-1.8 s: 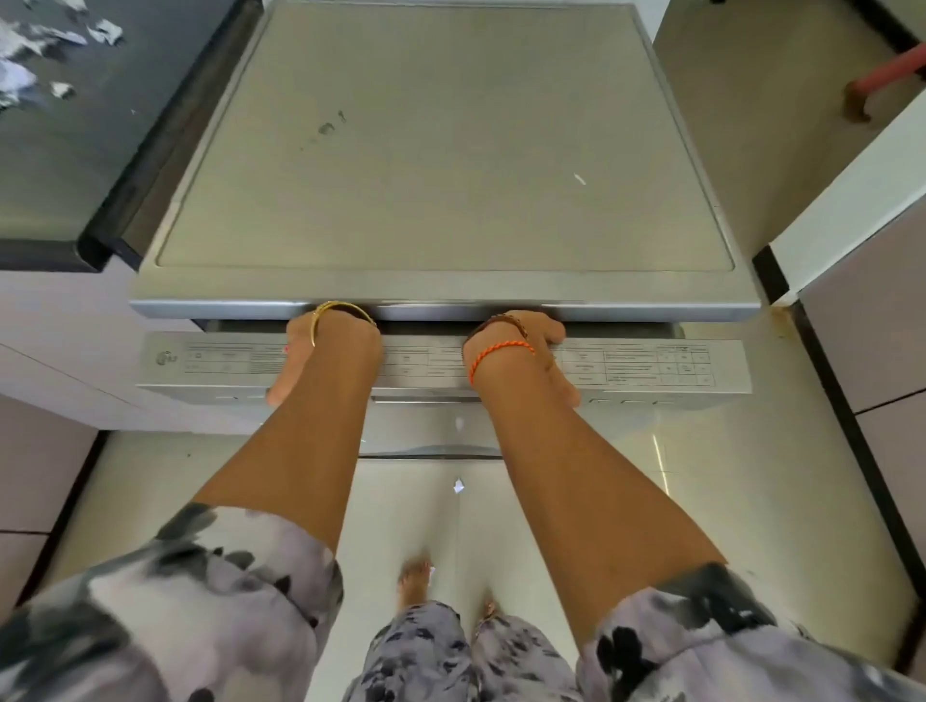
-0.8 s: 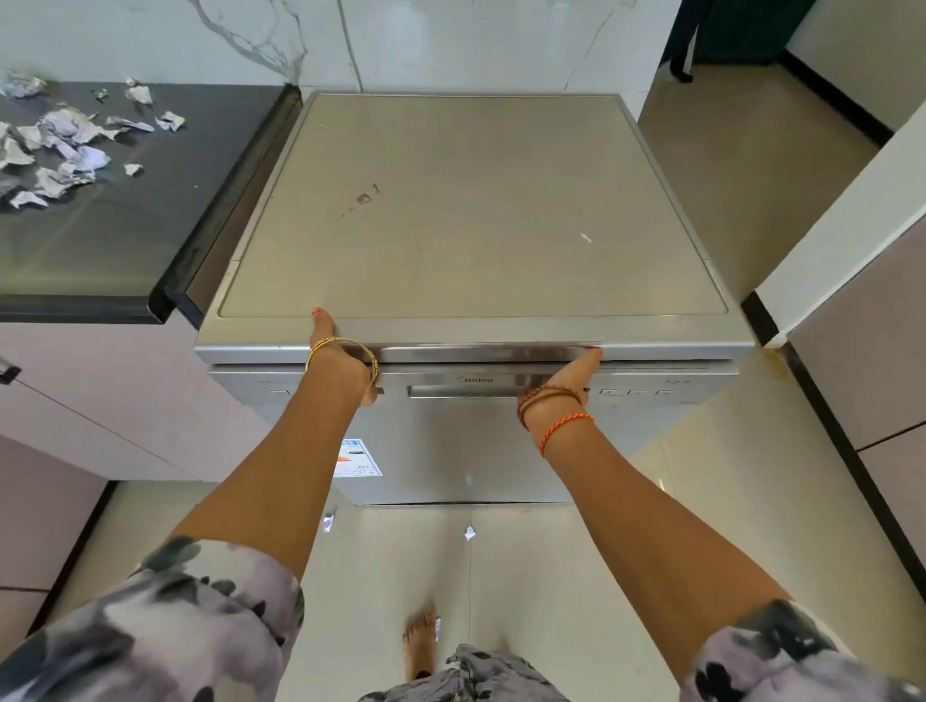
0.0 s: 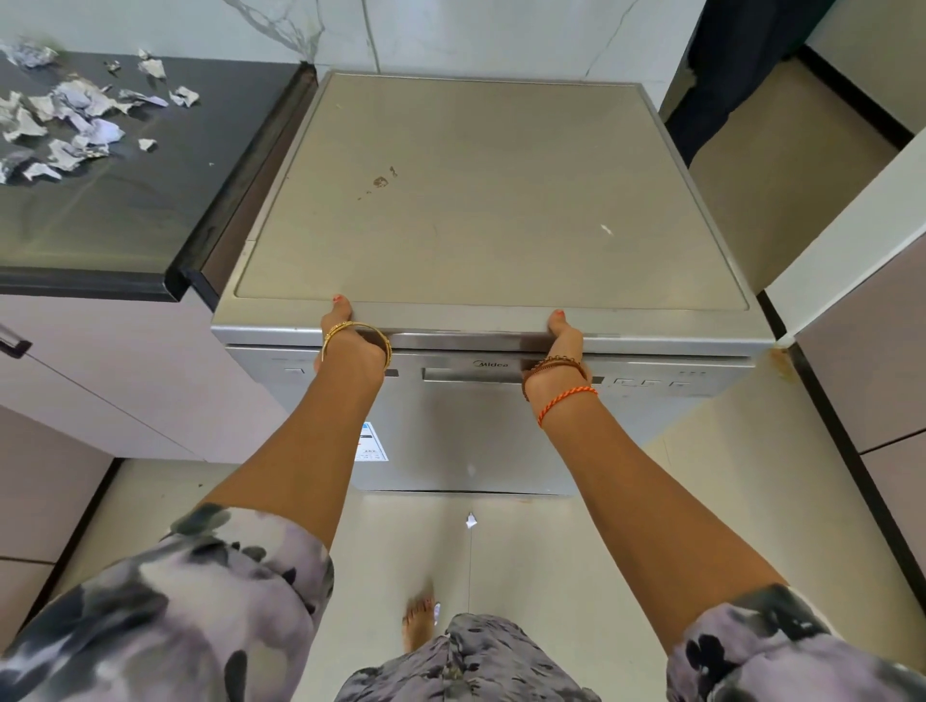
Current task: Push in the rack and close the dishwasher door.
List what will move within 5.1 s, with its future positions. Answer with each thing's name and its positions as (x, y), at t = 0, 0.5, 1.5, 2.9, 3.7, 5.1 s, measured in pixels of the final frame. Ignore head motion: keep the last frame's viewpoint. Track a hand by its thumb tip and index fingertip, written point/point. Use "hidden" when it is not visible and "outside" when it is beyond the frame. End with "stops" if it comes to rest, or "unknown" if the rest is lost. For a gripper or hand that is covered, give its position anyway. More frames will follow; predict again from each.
left hand: (346, 287)/(356, 322) (371, 298)/(397, 326) (410, 288)/(399, 340) (435, 397)/(424, 313) (336, 343)/(338, 286) outside
right hand: (545, 312)/(548, 345) (532, 310)/(521, 348) (519, 311)/(534, 350) (517, 376)/(515, 309) (512, 315)/(517, 288) outside

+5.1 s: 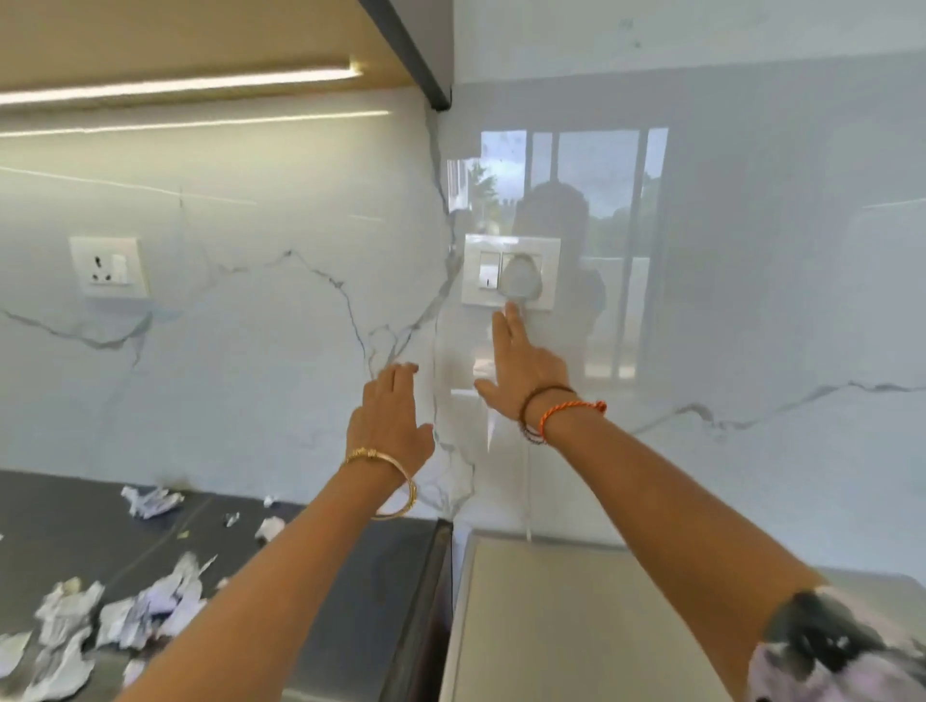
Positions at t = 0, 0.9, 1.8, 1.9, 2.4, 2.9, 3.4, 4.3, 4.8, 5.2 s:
left hand: (430, 414)/(413, 357) (451, 400)/(448, 365) outside outside unknown
right hand: (479, 376)/(496, 307) (486, 352)/(479, 299) outside unknown

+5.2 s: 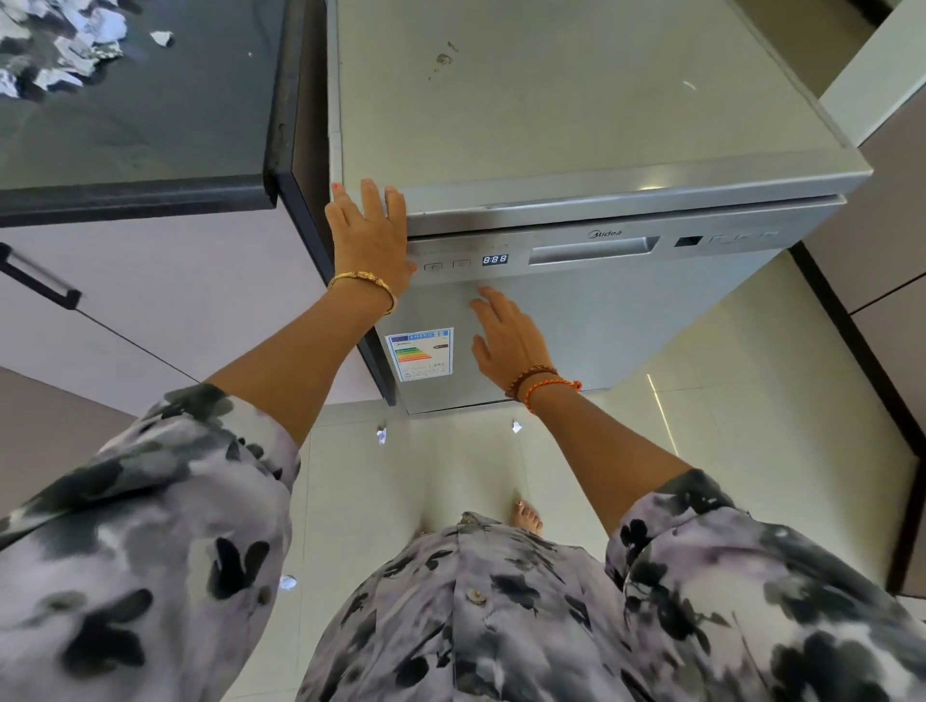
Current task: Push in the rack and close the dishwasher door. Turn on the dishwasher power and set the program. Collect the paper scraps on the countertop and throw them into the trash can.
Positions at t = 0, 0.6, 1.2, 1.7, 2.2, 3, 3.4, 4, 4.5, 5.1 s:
large bunch of torn paper scraps: (55, 58) (55, 58) (55, 58) (55, 58) (55, 58) (55, 58) (42, 80) outside outside outside
left hand: (413, 257)/(383, 184) (395, 271)/(382, 184) (378, 248)/(380, 177) (381, 245)/(375, 196) (202, 152)/(218, 148) outside outside outside outside outside
right hand: (478, 333)/(475, 302) (540, 266)/(518, 285) (544, 238)/(508, 265) (484, 178)/(503, 211) (342, 92)/(331, 91) (45, 44)/(55, 14) (41, 31)/(99, 9) outside outside outside

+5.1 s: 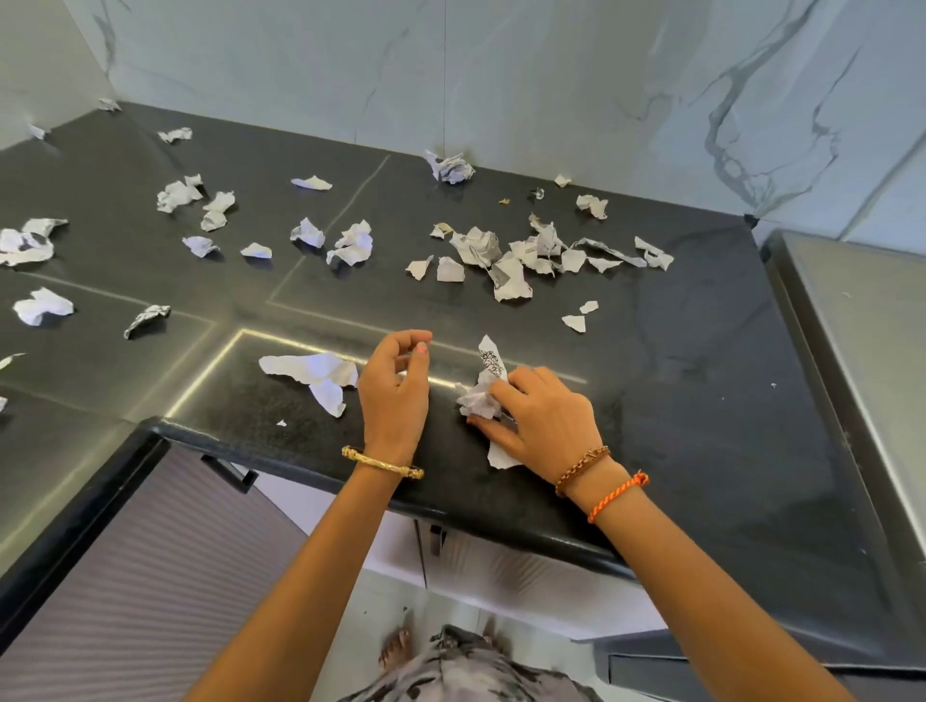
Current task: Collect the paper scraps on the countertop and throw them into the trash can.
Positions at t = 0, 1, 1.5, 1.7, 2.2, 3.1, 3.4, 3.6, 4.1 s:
large bunch of torn paper scraps: (488, 394) (425, 296) (431, 317) (442, 327) (360, 340) (238, 332) (259, 339) (218, 330) (289, 352)
left hand: (420, 342)/(433, 334) (408, 263)/(448, 266) (438, 278)/(466, 276) (453, 288)/(458, 293) (362, 297)/(366, 304) (239, 291)/(233, 290) (264, 299)/(259, 297) (216, 290)/(211, 286) (301, 310)/(299, 305)
right hand: (472, 408)/(497, 404) (405, 312)/(424, 252) (431, 304)/(434, 264) (484, 298)/(512, 269) (481, 384)/(503, 371) (374, 386)/(393, 387) (370, 389)/(389, 406) (270, 376)/(303, 370) (433, 313)/(437, 361)

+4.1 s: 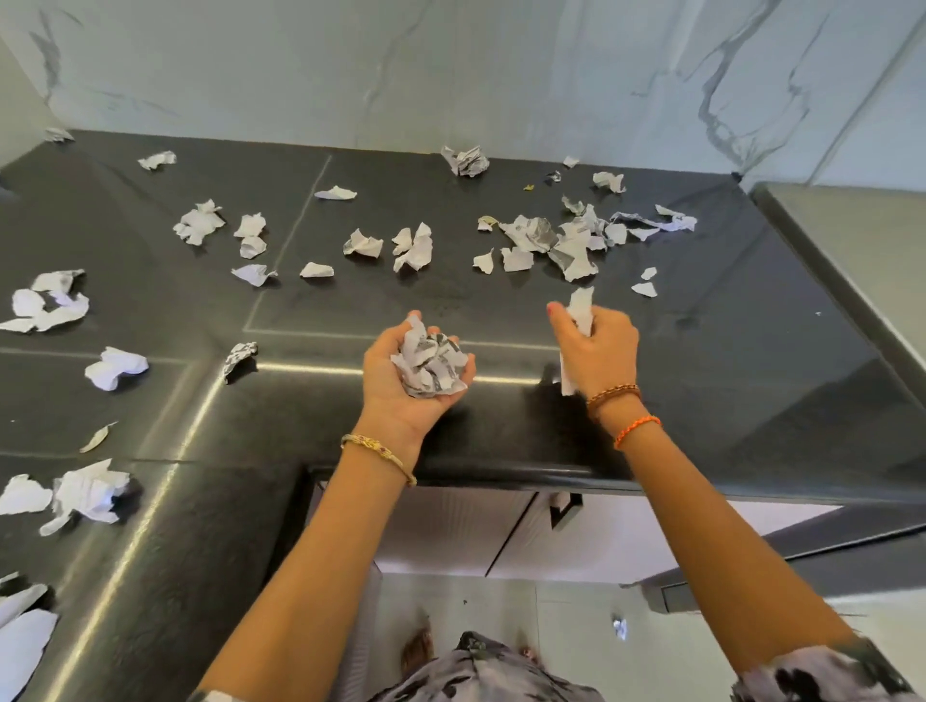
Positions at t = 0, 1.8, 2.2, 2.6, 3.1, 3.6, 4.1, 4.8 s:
large bunch of torn paper scraps: (430, 362) hidden (553, 194) (548, 211) (582, 200) (582, 205) (585, 263) outside
right hand: (549, 301)/(573, 344) (597, 198)/(607, 199) (545, 266)/(553, 254) (553, 274)/(560, 275) (579, 206)/(580, 193) (573, 204)/(572, 193) (568, 258)/(566, 245) (563, 694)/(551, 696)

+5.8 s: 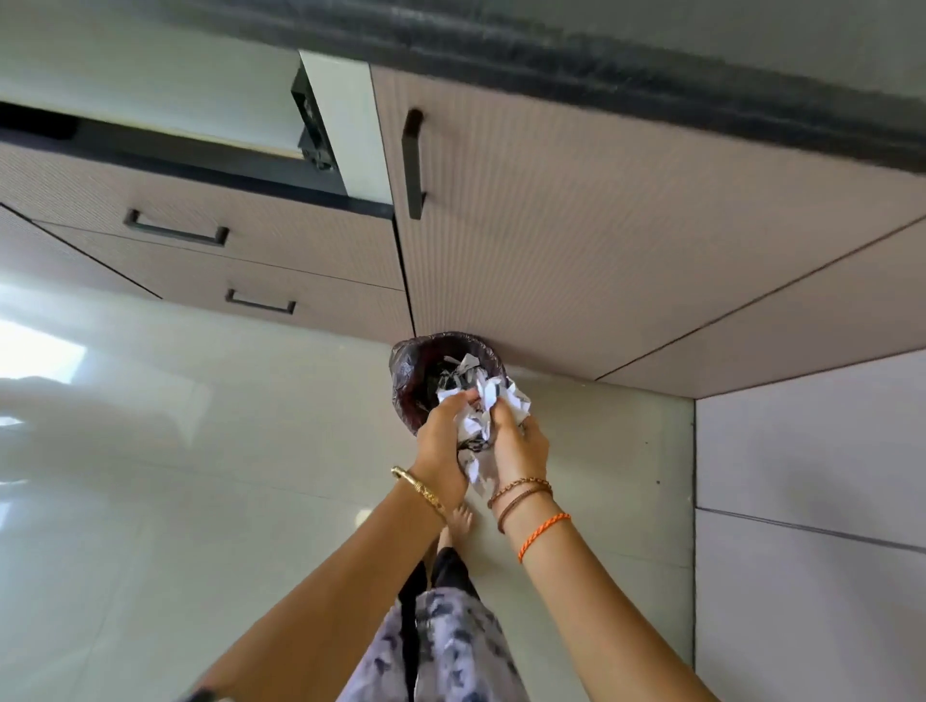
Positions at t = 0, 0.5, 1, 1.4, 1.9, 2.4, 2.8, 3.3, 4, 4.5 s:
large bunch of torn paper scraps: (482, 412) (447, 373) (467, 362) (467, 362) hidden hidden hidden hidden hidden hidden
left hand: (474, 398)/(486, 403) (432, 355)/(441, 373) (441, 374)/(446, 378) (520, 375)/(529, 385) (906, 331)/outside outside outside outside outside outside
right hand: (490, 398)/(485, 411) (463, 350)/(454, 367) (512, 387)/(506, 369) (620, 397)/(627, 376) outside unknown

